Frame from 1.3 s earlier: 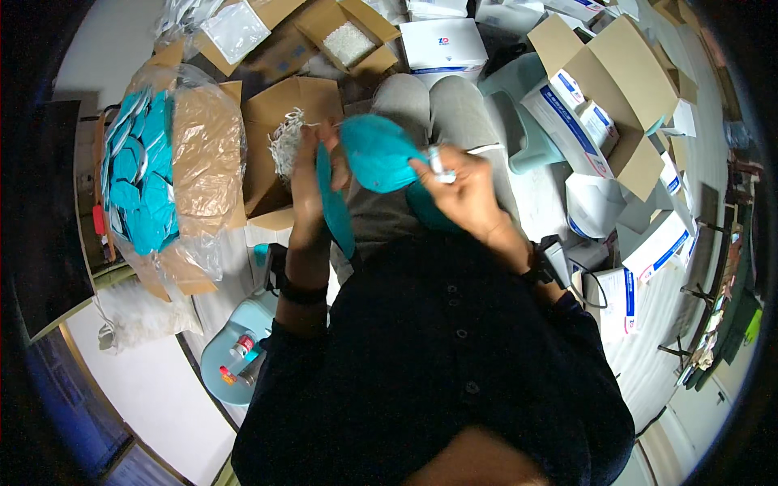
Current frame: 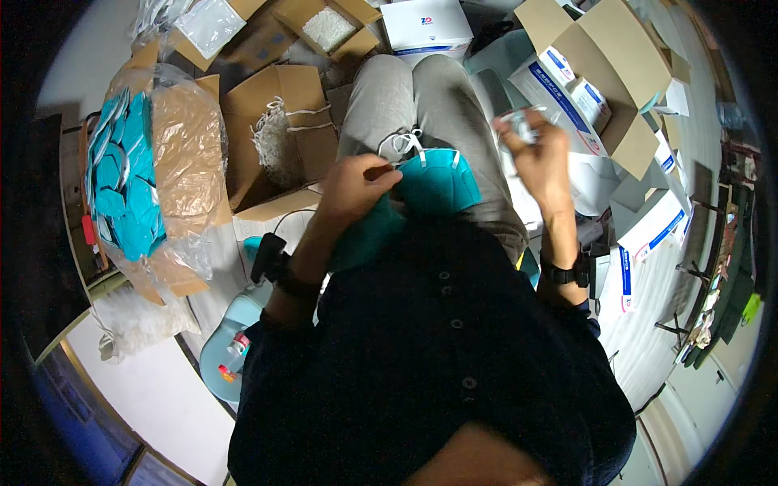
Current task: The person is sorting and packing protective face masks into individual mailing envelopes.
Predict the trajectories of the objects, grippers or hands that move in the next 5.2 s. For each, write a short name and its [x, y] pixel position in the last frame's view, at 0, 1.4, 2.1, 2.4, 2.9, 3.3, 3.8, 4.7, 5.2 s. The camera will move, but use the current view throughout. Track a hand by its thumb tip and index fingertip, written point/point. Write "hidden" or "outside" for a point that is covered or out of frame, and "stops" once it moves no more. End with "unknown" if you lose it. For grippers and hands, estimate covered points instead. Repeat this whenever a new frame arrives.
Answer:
stack of teal face masks: [368, 233] [347, 161] [382, 184] [335, 152] [334, 197] [348, 158] [332, 167] [314, 195] [317, 214]
teal face mask: [438, 181] [383, 86] [417, 84] [348, 81] [374, 132] [364, 114] [342, 118] hidden hidden
bunch of white elastic straps: [520, 125] [463, 178] [432, 149] [450, 178] [408, 138] [424, 159] [378, 146] [412, 156] [284, 44]
left hand: [395, 173]/[390, 166] [338, 84]/[339, 83] [378, 108]/[379, 105] [322, 93]/[323, 91] [360, 112]/[373, 115] [333, 102]/[336, 107] [331, 97]/[343, 101] [277, 161]/[304, 165] [282, 186]/[306, 194]
right hand: [495, 129]/[505, 130] [440, 169]/[448, 170] [417, 144]/[412, 135] [450, 159]/[456, 162] [395, 121]/[396, 111] [408, 159]/[409, 160] [362, 143]/[360, 142] [418, 172]/[419, 153] [303, 72]/[302, 40]

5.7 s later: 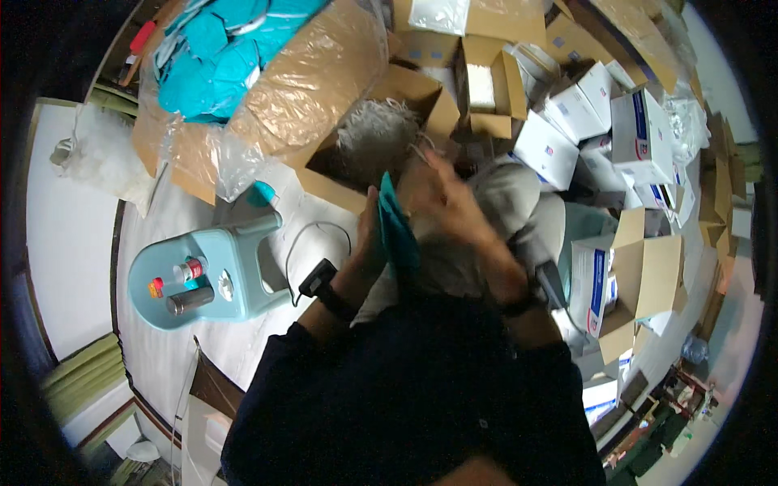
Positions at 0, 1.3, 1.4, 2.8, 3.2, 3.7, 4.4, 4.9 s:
white mask pouch with blue label: hidden hidden hidden [605, 302] [613, 276] [536, 264] [513, 262] [517, 276]
left hand: [370, 195]/[397, 202] [478, 139]/[478, 138] [496, 160]/[497, 156] [527, 219]/[532, 217] [573, 313]/[623, 287] [519, 261]/[526, 241] [535, 241]/[540, 227] [538, 255]/[544, 243]
right hand: [408, 198]/[420, 158] [536, 258]/[531, 251] [548, 260]/[542, 254] [606, 302]/[609, 305] [620, 295]/[613, 287] [574, 274]/[578, 252] [550, 253]/[569, 241] [549, 264]/[556, 264]

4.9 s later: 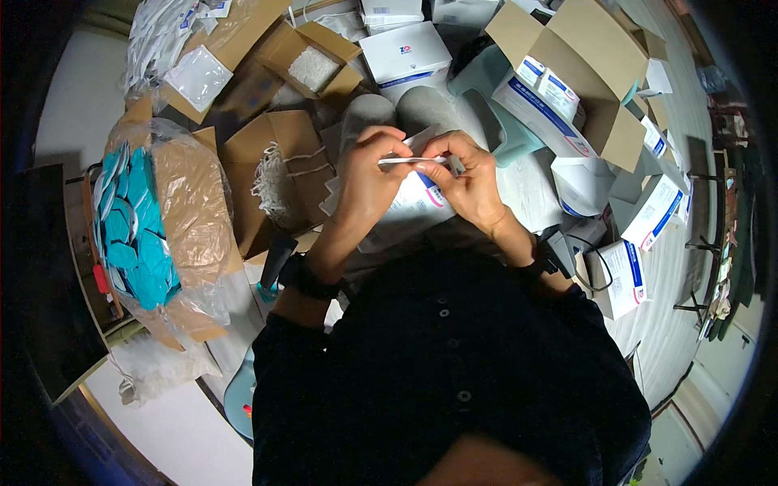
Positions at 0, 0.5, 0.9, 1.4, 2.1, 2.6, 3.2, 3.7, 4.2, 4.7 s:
white mask pouch with blue label: [407, 204] [431, 209] [438, 217] [419, 219] [428, 245] [431, 255] [484, 251] [481, 252] [501, 237] [490, 239]
white mask pouch with blue label: hidden [420, 168] [420, 168] [417, 163] [421, 185] [430, 197] [401, 234] stops
white mask pouch with blue label: hidden hidden hidden hidden hidden hidden [410, 164] [414, 171] [408, 240] [388, 209]
white mask pouch with blue label: hidden hidden hidden hidden hidden hidden hidden hidden [379, 155] [396, 132]
left hand: [416, 164]/[406, 151] [417, 192]/[416, 192] [409, 234]/[400, 235] [403, 176]/[386, 177] [413, 182]/[409, 165] [428, 191]/[427, 192] [404, 178]/[396, 183] [422, 174]/[416, 171] [437, 301]/[423, 294] [391, 119]/[386, 105]
right hand: [422, 164]/[431, 157] [425, 134]/[435, 141] [444, 130]/[457, 137] [454, 123]/[454, 127] [448, 183]/[433, 159] [425, 165]/[438, 175] [436, 150]/[445, 153] [425, 160]/[434, 164] [430, 150]/[443, 155] [421, 150]/[432, 152]

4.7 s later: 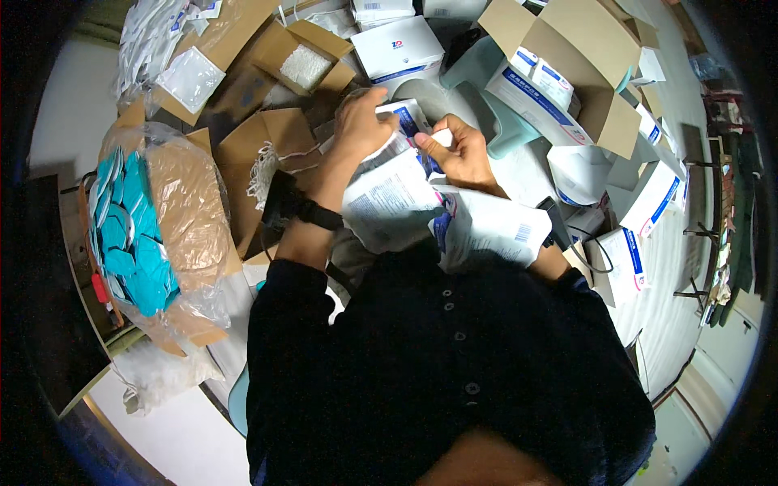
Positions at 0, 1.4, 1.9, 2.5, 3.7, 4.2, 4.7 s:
white mask pouch with blue label: [492, 228] [492, 216] [488, 212] [520, 223] [538, 225] [473, 248] [486, 254]
white mask pouch with blue label: [401, 229] [401, 229] [406, 209] [392, 204] [392, 204] [411, 207] [407, 218]
white mask pouch with blue label: [389, 200] hidden [369, 187] [349, 197] stops
white mask pouch with blue label: [395, 124] hidden [429, 150] stops
bunch of teal masks with white straps: hidden hidden hidden hidden [314, 199] [338, 229] [338, 248]
left hand: [389, 111]/[385, 97] [394, 199]/[381, 143] [383, 206]/[367, 154] [491, 203]/[500, 177] [352, 131]/[355, 120] [387, 173]/[380, 165] [389, 179]/[390, 162]
right hand: [421, 141]/[431, 143] [437, 110]/[442, 117] [445, 93]/[442, 114] [560, 89]/[521, 124] [556, 197]/[540, 182] [455, 224]/[456, 202] [451, 209]/[455, 199]

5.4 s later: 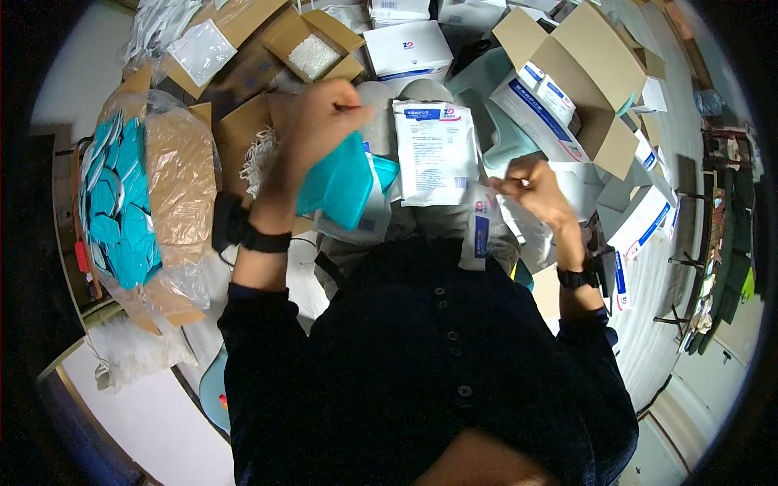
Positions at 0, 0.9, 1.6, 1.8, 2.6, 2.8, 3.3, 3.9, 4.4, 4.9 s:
white mask pouch with blue label: [484, 231] [504, 204] [495, 199] [534, 194] [467, 268] [455, 268] [493, 205] [461, 143] [426, 86] [366, 91]
white mask pouch with blue label: [511, 219] [476, 198] [456, 176] [503, 179] hidden hidden hidden hidden hidden hidden
white mask pouch with blue label: [365, 216] [365, 216] [365, 216] [365, 216] [397, 187] [398, 170] [467, 141] hidden hidden hidden
white mask pouch with blue label: [434, 152] [484, 110] [478, 93] [517, 97] [495, 93] [489, 92] [474, 91] hidden hidden hidden
bunch of teal masks with white straps: [338, 182] [388, 199] [394, 175] [325, 119] [327, 191] [338, 202] [260, 163] [395, 220] [373, 227] [375, 178]
left hand: [365, 112]/[359, 107] [431, 140]/[431, 127] [412, 96]/[406, 88] [286, 62]/[291, 51] [375, 181]/[380, 167] [381, 159]/[376, 149] [234, 108]/[245, 112] [458, 191]/[394, 96] [418, 163]/[360, 110] [369, 111]/[362, 99]
right hand: [495, 181]/[520, 194] [491, 148]/[498, 150] [495, 136]/[505, 142] [542, 139]/[546, 133] [432, 227]/[442, 219] [416, 220]/[424, 206] [508, 151]/[499, 159] [466, 70]/[441, 84] [452, 61]/[432, 85] [488, 55]/[448, 72]

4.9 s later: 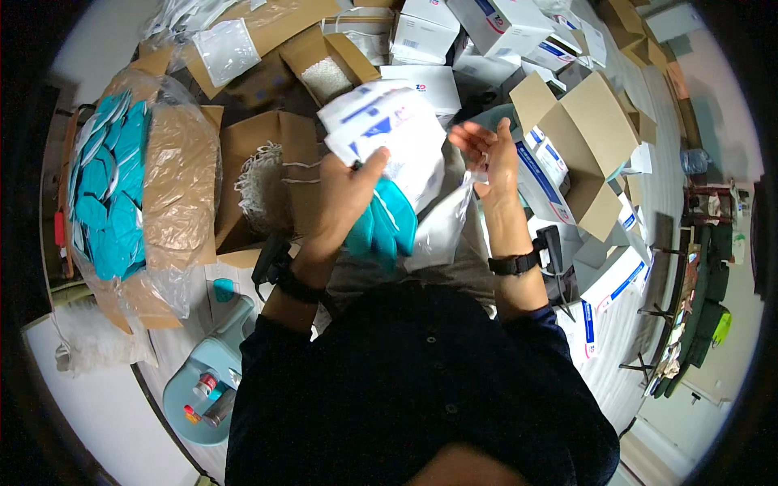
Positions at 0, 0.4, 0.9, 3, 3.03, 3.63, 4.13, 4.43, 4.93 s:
white mask pouch with blue label: [389, 136] [427, 166] [389, 150] outside outside hidden hidden hidden hidden
bunch of teal masks with white straps: [384, 222] [413, 267] [369, 229] [197, 74] [197, 75] [207, 62] [204, 47] [219, 66] [207, 42]
left hand: [389, 158]/[382, 143] [451, 212]/[431, 195] [376, 164]/[368, 140] [217, 42]/[191, 36] [217, 43]/[192, 37] [226, 53]/[201, 55] [216, 45]/[205, 52] [224, 49]/[211, 58] [210, 31]/[188, 34]
right hand: [504, 118]/[465, 129] [478, 96]/[442, 111] [437, 114]/[422, 114] outside outside [243, 28]/[240, 15] [243, 37]/[241, 26] [235, 16]/[233, 7] outside

